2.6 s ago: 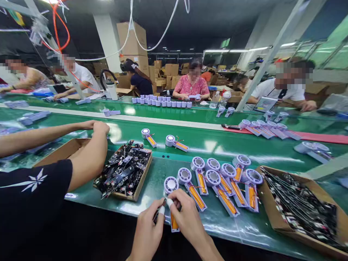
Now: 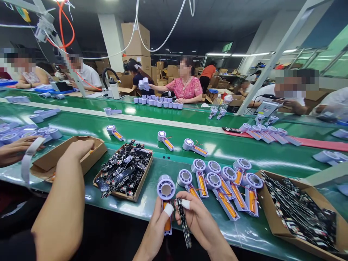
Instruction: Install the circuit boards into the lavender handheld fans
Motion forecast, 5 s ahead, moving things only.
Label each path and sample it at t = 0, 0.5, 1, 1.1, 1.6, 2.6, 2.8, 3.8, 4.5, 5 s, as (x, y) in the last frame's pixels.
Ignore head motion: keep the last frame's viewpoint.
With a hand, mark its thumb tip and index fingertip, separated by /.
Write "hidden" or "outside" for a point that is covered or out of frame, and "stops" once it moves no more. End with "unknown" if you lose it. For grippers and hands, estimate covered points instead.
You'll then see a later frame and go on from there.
lavender handheld fan: (166, 203) (166, 198) (168, 203) (169, 205) (171, 203) (169, 202) (169, 201) (168, 182) stops
lavender handheld fan: (190, 187) (190, 187) (190, 187) (190, 187) (190, 187) (190, 187) (190, 187) (199, 185) (192, 188) (194, 199)
narrow black circuit board: (184, 223) (181, 204) (182, 225) (183, 227) (176, 217) (172, 216) (171, 214) (161, 187) stops
narrow black circuit board: hidden hidden hidden hidden hidden hidden hidden (158, 167) (173, 211) (182, 210)
left hand: (169, 202)/(170, 194) (167, 199)/(167, 193) (165, 197)/(173, 196) (167, 199)/(174, 195) (168, 203)/(168, 193) (168, 199)/(170, 198) (173, 197)/(174, 202) (156, 176)/(156, 167) (184, 209)/(182, 204) (190, 204)/(194, 208)
right hand: (183, 203)/(178, 198) (181, 204)/(179, 209) (173, 206)/(176, 228) (176, 204)/(178, 227) (174, 211)/(174, 207) (172, 229)/(173, 198) (173, 214)/(172, 199) (204, 195)/(194, 187) (193, 198)/(191, 202) (197, 209)/(195, 214)

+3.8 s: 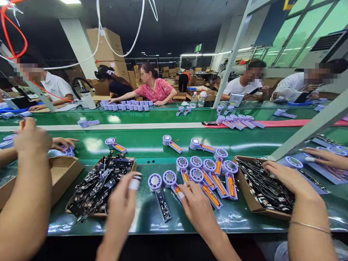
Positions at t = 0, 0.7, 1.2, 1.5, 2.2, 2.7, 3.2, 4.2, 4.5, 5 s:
lavender handheld fan: (175, 188) (168, 194) (173, 204) (173, 204) (175, 203) (174, 212) (174, 211) (174, 212) (174, 210) (174, 213)
narrow black circuit board: (136, 178) (159, 220) (167, 216) (162, 211) (155, 208) (153, 216) (159, 217) (164, 215) (166, 214) (159, 214)
left hand: (135, 188)/(135, 178) (170, 215)/(169, 209) (174, 208)/(178, 211) (172, 204)/(175, 203) (168, 205)/(167, 208) (168, 209)/(165, 207) (161, 216)/(164, 223) (163, 220)/(169, 228) (165, 219)/(172, 225) (159, 220)/(161, 206)
right hand: (187, 195)/(177, 189) (175, 201)/(175, 205) (180, 212)/(180, 217) (183, 215)/(171, 212) (187, 209)/(178, 203) (176, 214)/(166, 210) (177, 214)/(168, 213) (174, 211)/(165, 212) (175, 217)/(170, 207) (185, 209)/(180, 207)

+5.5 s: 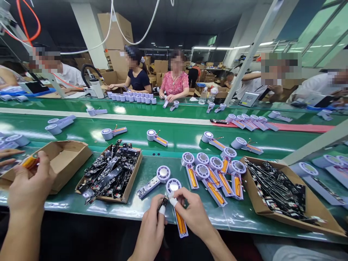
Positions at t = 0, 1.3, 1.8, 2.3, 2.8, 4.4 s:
lavender handheld fan: (177, 204) (177, 203) (177, 204) (178, 204) (178, 203) (176, 196)
narrow black circuit board: (163, 205) (161, 211) (157, 212) (159, 209) (163, 206) hidden
left hand: (164, 209)/(167, 198) (167, 210)/(170, 200) (166, 208)/(173, 204) (165, 206)/(170, 195) (160, 216)/(174, 202) unknown
right hand: (174, 198)/(173, 201) (177, 202)/(170, 202) (174, 202)/(168, 205) (184, 206)/(180, 190) (179, 199)/(176, 197) (175, 199)/(169, 194)

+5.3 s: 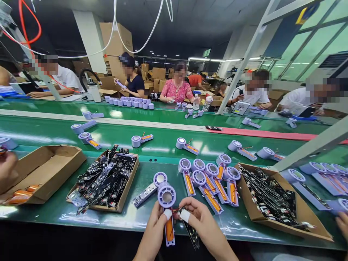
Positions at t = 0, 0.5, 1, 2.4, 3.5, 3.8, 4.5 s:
lavender handheld fan: (168, 212) (170, 211) (168, 207) (175, 210) (178, 201) (177, 192) (173, 195)
narrow black circuit board: (145, 195) (145, 195) (145, 195) (145, 195) (145, 195) (149, 194) (148, 202)
narrow black circuit board: (191, 232) (191, 228) (191, 212) (181, 223) (182, 215) (180, 203) (177, 205)
left hand: (170, 208)/(170, 197) (175, 214)/(174, 202) (169, 208)/(169, 199) (170, 208)/(172, 199) (168, 202)/(173, 200) (143, 204)/(146, 190) (148, 211)/(149, 198)
right hand: (180, 213)/(179, 209) (186, 204)/(184, 205) (183, 210)/(182, 208) (178, 228)/(177, 210) (185, 226)/(186, 201) (183, 213)/(183, 191) (177, 214)/(173, 199)

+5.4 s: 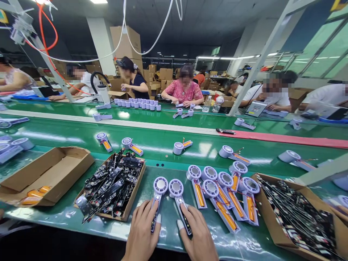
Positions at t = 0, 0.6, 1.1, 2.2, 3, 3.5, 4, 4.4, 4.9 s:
lavender handheld fan: (158, 199) (157, 199) (157, 199) (154, 182) (152, 135) (195, 153) stops
lavender handheld fan: (181, 203) (181, 204) (180, 203) (165, 179) (158, 134) (205, 154) stops
lavender handheld fan: (104, 142) (104, 142) (104, 142) (104, 142) (104, 142) (104, 142) (134, 173) (166, 206) (179, 217)
lavender handheld fan: (132, 146) (132, 146) (132, 146) (132, 146) (132, 146) (127, 137) (152, 163) (177, 189) (185, 198)
narrow black circuit board: (155, 212) (155, 211) (155, 212) (158, 187) (154, 139) (199, 158) stops
narrow black circuit board: (184, 216) (185, 217) (185, 216) (166, 183) (160, 139) (208, 160) stops
right hand: (186, 224)/(181, 205) (185, 221)/(180, 205) (185, 223)/(180, 206) (168, 182)/(168, 178) (157, 152)/(157, 147) (131, 148)/(133, 145) unknown

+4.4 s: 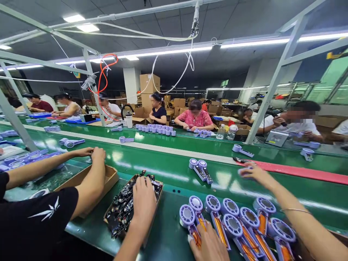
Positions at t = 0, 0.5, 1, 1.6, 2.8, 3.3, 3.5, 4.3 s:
lavender handheld fan: (191, 226) (204, 237) (203, 236) (203, 248) (192, 251) (193, 251) stops
lavender handheld fan: (199, 215) (208, 225) stops
narrow black circuit board: hidden (156, 174) (175, 235) (193, 259) (174, 257) (175, 260) (174, 258) (178, 258)
left hand: (153, 183)/(153, 181) (154, 171)/(153, 171) (177, 227)/(175, 219) outside/(203, 253) (186, 254)/(186, 255) (190, 258)/(190, 253) (185, 251)/(187, 249) (179, 245)/(185, 260)
right hand: (193, 235)/(192, 221) outside/(207, 249) (203, 241)/(196, 246) (205, 249)/(199, 251) outside/(183, 251) outside/(184, 253) (194, 260)/(184, 260) (194, 258)/(188, 259)

